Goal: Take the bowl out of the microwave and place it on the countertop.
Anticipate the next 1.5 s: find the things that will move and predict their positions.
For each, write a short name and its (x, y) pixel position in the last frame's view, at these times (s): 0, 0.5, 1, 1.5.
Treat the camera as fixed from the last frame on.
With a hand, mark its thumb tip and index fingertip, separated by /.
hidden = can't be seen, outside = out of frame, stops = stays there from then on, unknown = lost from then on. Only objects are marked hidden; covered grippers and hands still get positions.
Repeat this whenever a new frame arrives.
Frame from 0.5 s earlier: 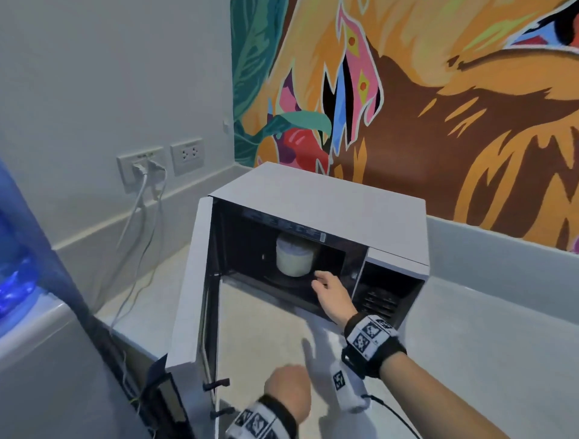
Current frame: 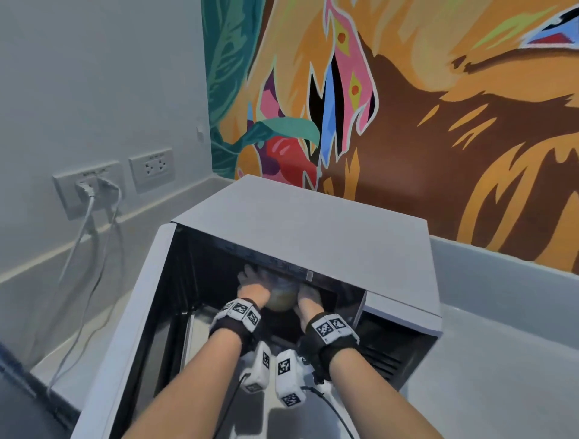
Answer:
round translucent lidded food bowl: (281, 293) (277, 295) (304, 414) outside
right hand: (305, 305)/(304, 307) (290, 290)/(282, 287) (324, 427)/(312, 420) outside

